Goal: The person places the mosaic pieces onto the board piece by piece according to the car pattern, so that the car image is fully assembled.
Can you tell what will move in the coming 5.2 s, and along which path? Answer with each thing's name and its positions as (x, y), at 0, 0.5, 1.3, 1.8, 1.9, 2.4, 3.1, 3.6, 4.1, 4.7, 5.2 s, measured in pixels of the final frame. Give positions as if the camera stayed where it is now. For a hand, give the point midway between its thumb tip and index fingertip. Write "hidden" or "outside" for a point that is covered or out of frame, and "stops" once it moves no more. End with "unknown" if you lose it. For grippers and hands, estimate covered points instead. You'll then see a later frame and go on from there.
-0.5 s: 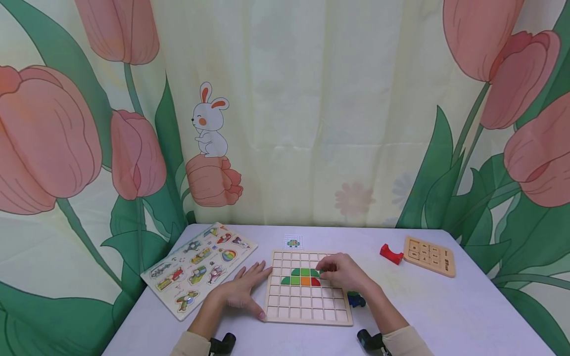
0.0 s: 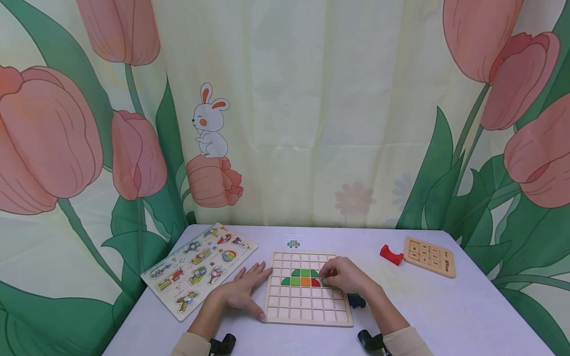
right hand: (325, 282) (324, 283) (325, 285) (324, 283) (324, 280) (334, 270) (352, 271) (363, 282) (369, 290) stops

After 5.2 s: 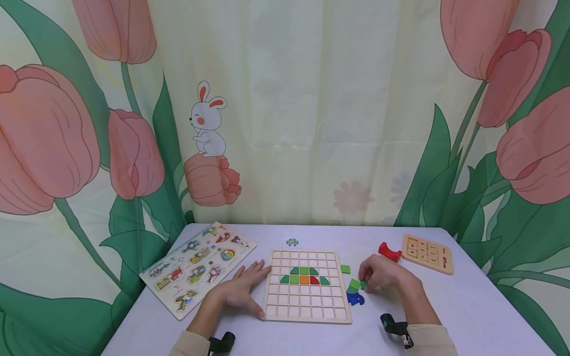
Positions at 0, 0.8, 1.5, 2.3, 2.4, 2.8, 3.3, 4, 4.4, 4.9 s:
dark green quarter-circle tile: (363, 285) (361, 280) (344, 268) (320, 266) (318, 266) (311, 270) (303, 272) (290, 274) stops
right hand: (365, 287) (364, 285) (347, 271) (322, 267) (320, 268) (313, 272) (305, 274) (291, 275) (290, 278) (292, 280)

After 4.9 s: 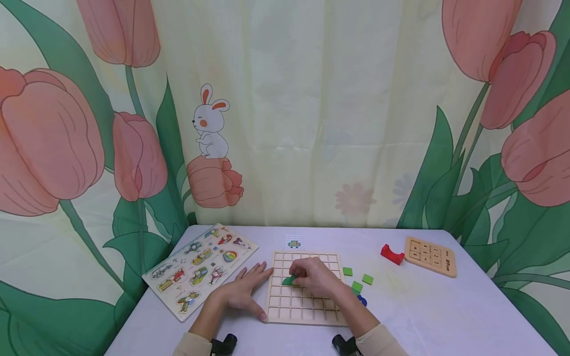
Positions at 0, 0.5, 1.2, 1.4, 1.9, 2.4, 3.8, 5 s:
dark green quarter-circle tile: (291, 279) (289, 287) (286, 290) stops
right hand: (293, 282) (289, 284) (285, 290) (285, 291) (284, 293) (285, 294) (314, 270) (348, 273)

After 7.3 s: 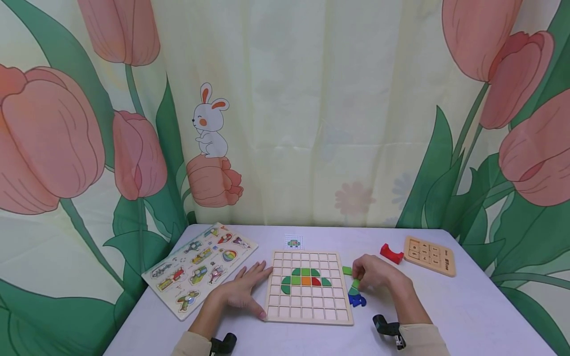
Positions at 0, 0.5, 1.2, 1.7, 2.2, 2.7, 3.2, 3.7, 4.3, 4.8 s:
light green square tile: (355, 284) (352, 282) (333, 264) (320, 264) (306, 272) (297, 283) (295, 289) stops
right hand: (358, 286) (353, 283) (334, 263) (322, 262) (310, 270) (299, 283) (296, 290) stops

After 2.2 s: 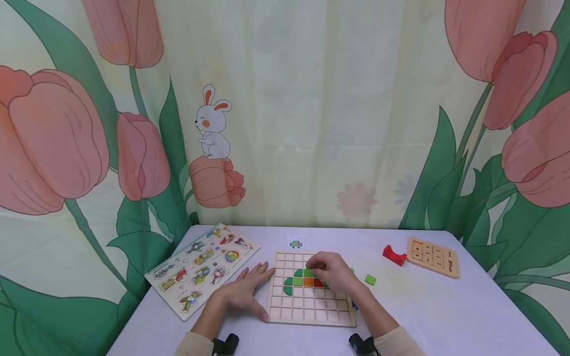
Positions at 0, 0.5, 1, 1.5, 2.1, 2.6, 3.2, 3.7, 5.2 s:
light green square tile: (308, 273) (299, 284) (297, 290) stops
right hand: (312, 271) (301, 284) (298, 290) (297, 293) (298, 294) (297, 292) (306, 278) (322, 266) (350, 271)

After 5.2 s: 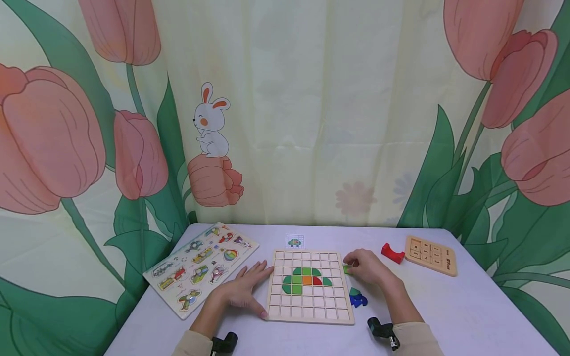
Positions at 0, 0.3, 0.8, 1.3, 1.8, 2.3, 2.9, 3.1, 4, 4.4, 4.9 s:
light green square tile: (346, 269) (347, 270) (348, 269) (348, 267) (340, 264) (328, 265) (316, 272) (312, 276) (307, 287) stops
right hand: (349, 269) (348, 271) (349, 273) (348, 269) (340, 263) (327, 264) (315, 271) (312, 276) (307, 288) stops

